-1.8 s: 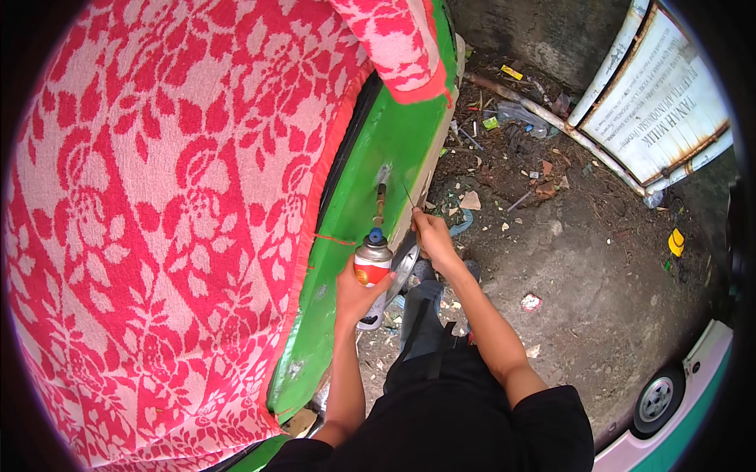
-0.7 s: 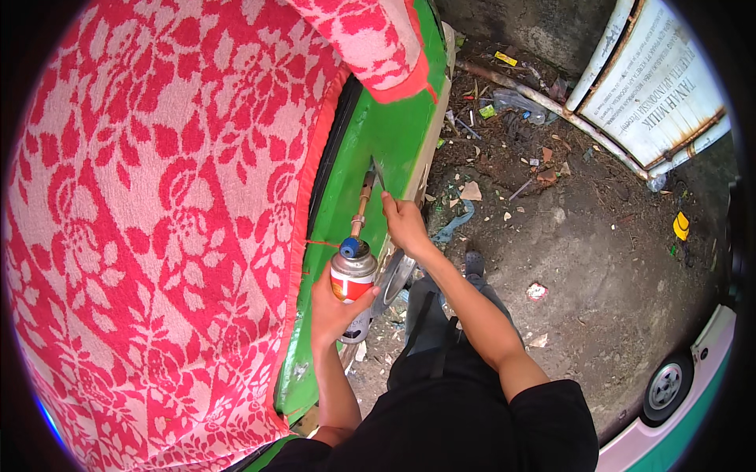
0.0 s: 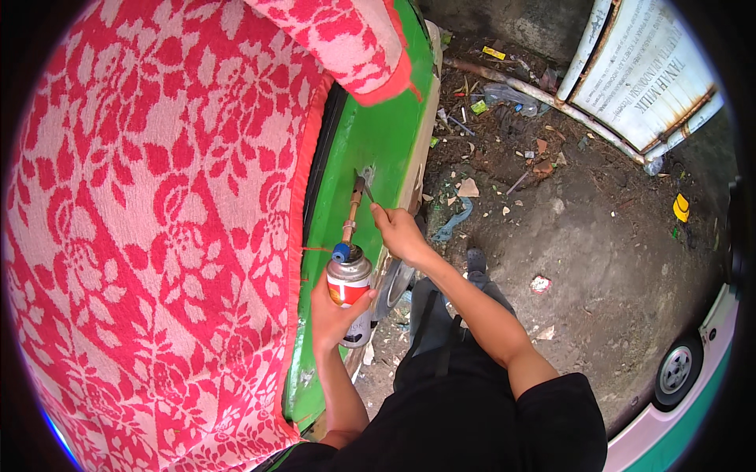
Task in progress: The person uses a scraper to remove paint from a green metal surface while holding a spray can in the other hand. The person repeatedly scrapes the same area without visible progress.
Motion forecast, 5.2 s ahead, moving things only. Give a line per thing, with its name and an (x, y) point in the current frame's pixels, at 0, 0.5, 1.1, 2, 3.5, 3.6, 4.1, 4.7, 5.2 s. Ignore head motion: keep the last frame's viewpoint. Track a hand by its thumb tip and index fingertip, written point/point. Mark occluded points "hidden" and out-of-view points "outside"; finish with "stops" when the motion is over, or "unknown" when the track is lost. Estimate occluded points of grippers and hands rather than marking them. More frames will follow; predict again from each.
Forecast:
gas canister with torch nozzle: (348, 286) (351, 287) (355, 285) (357, 286) (355, 281) (355, 281) (354, 280) (359, 269) (345, 257)
metal scraper with wooden handle: (370, 195) (368, 197) (375, 195) (381, 175) (375, 183) (379, 175) (382, 166) (410, 190) (407, 191)
left hand: (376, 292)/(353, 267) (376, 293)/(356, 269) (379, 293)/(356, 269) (379, 296)/(357, 269) (377, 289)/(357, 266) (378, 289)/(359, 265) (378, 288)/(359, 266) (383, 278)/(359, 252) (369, 267)/(348, 243)
right hand: (376, 197)/(384, 224) (376, 200)/(383, 229) (376, 201)/(381, 229) (382, 183)/(388, 211) (380, 189)/(388, 217) (382, 187)/(389, 215) (384, 179)/(389, 208) (420, 202)/(425, 230) (415, 201)/(422, 232)

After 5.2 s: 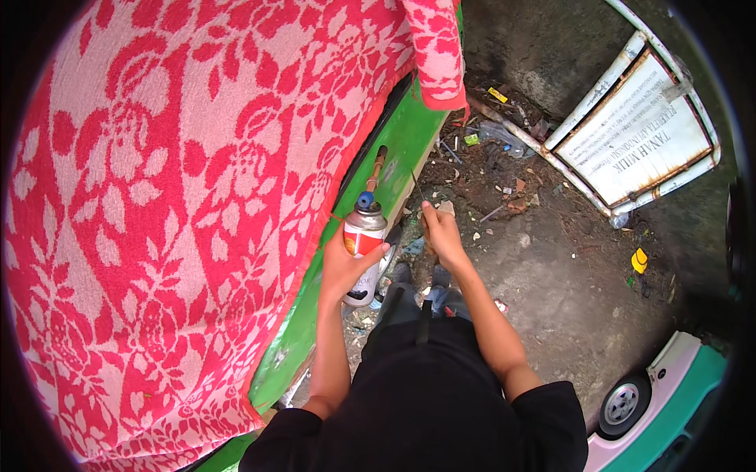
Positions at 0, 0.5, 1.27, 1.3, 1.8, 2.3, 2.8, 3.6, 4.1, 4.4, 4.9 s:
gas canister with torch nozzle: (364, 235) (361, 233) (359, 232) (358, 232) (363, 226) (345, 252) (337, 255) (333, 250) (327, 242) stops
metal scraper with wooden handle: (421, 192) (419, 190) (411, 190) (410, 190) (412, 186) (400, 187) (391, 167) (391, 157) (389, 175) (392, 166) (391, 165)
left hand: (387, 247)/(368, 223) (384, 244)/(367, 223) (382, 243)/(365, 222) (382, 244)/(365, 223) (386, 239)/(371, 218) (367, 268)/(354, 240) (361, 273)/(346, 239) (355, 271)/(345, 234) (349, 262)/(339, 225) (346, 262)/(337, 227) (343, 262)/(334, 230)
right hand: (426, 202)/(426, 230) (425, 202)/(424, 228) (417, 202)/(417, 227) (417, 203)/(417, 227) (419, 199)/(418, 224) (399, 204)/(402, 217) (383, 185)/(385, 199) (383, 173)/(385, 188) (383, 186)/(388, 201) (384, 179)/(390, 197) (384, 178)/(390, 192)

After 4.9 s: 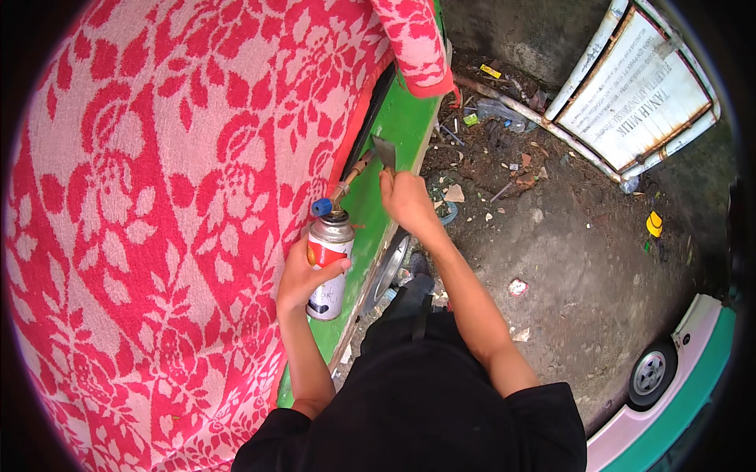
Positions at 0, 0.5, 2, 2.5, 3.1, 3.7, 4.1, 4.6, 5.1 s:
gas canister with torch nozzle: (330, 247) (333, 251) (336, 313) (340, 312) (332, 312) stops
metal scraper with wooden handle: (387, 159) (387, 172) (378, 234) (385, 237) (364, 234) stops
left hand: (350, 265)/(337, 234) (354, 266)/(342, 238) (359, 324)/(340, 297) (363, 320)/(344, 294) (354, 322)/(338, 295) stops
right hand: (382, 174)/(391, 187) (381, 186)/(390, 200) (379, 253)/(386, 260) (384, 255)/(392, 264) (362, 249)/(372, 256) (356, 247)/(365, 255) stops

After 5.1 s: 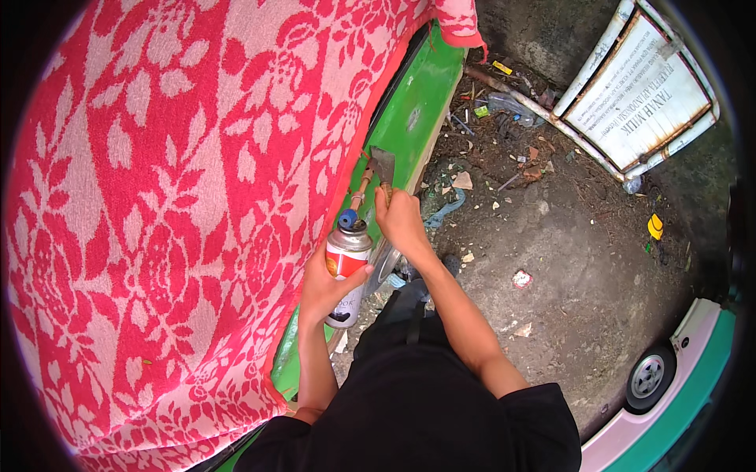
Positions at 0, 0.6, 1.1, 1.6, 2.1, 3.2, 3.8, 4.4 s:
gas canister with torch nozzle: (346, 257) (345, 254) (347, 254) (351, 241) (356, 241) (356, 253) (353, 250) (368, 242)
metal scraper with wooden handle: (385, 173) (382, 175) (383, 177) (388, 172) (390, 172) (399, 180) (396, 175) (463, 169)
left hand: (371, 268)/(354, 242) (370, 268)/(352, 240) (369, 264)/(352, 237) (374, 254)/(353, 230) (380, 253)/(356, 229) (381, 262)/(358, 239) (378, 262)/(357, 236) (391, 254)/(372, 227)
right hand: (376, 192)/(384, 206) (376, 189)/(384, 204) (378, 188)/(386, 208) (381, 189)/(392, 204) (384, 191)/(395, 203) (395, 198)/(407, 209) (397, 186)/(401, 201) (456, 181)/(454, 198)

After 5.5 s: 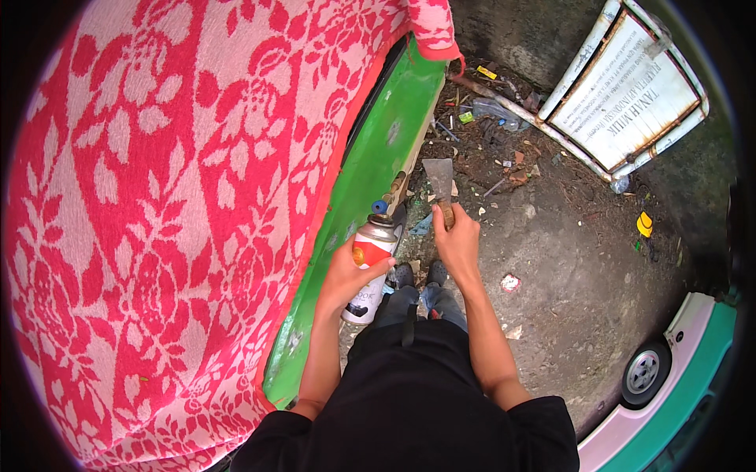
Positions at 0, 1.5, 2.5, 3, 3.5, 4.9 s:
gas canister with torch nozzle: (372, 248) (335, 261) (338, 258) (333, 266) (331, 265) (331, 272)
metal scraper with wooden handle: (442, 189) (388, 190) (396, 181) (371, 194) (368, 189) (377, 194)
left hand: (395, 263)/(380, 237) (360, 272)/(343, 245) (362, 270)/(346, 240) (355, 278)/(339, 251) (353, 278)/(336, 250) (353, 282)/(337, 257)
right hand: (435, 207)/(444, 218) (386, 205)/(390, 220) (393, 192)/(395, 207) (367, 214)/(375, 225) (362, 211)/(370, 224) (374, 207)/(380, 223)

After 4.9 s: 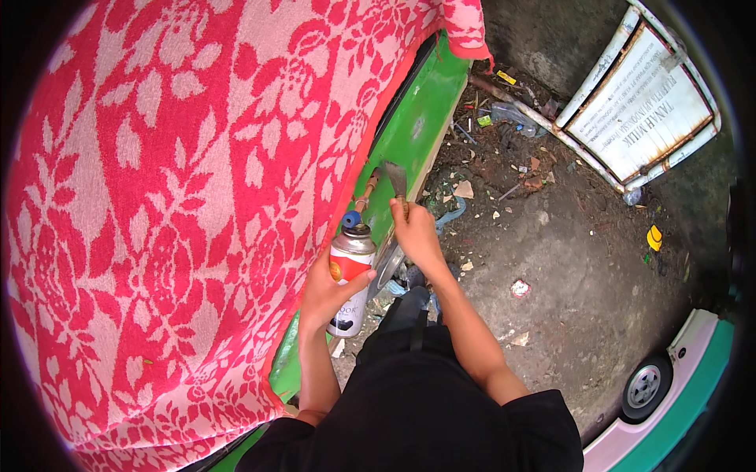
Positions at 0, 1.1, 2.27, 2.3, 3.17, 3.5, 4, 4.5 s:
metal scraper with wooden handle: (399, 188) (392, 189) (395, 175) (396, 172) (388, 188) (390, 186) stops
right hand: (396, 200)/(400, 217) (395, 200)/(388, 219) (394, 188)/(389, 210) (397, 182)/(391, 204) (392, 194)/(387, 215) (393, 195)/(388, 216) (393, 192)/(388, 213) (396, 186)/(390, 208)

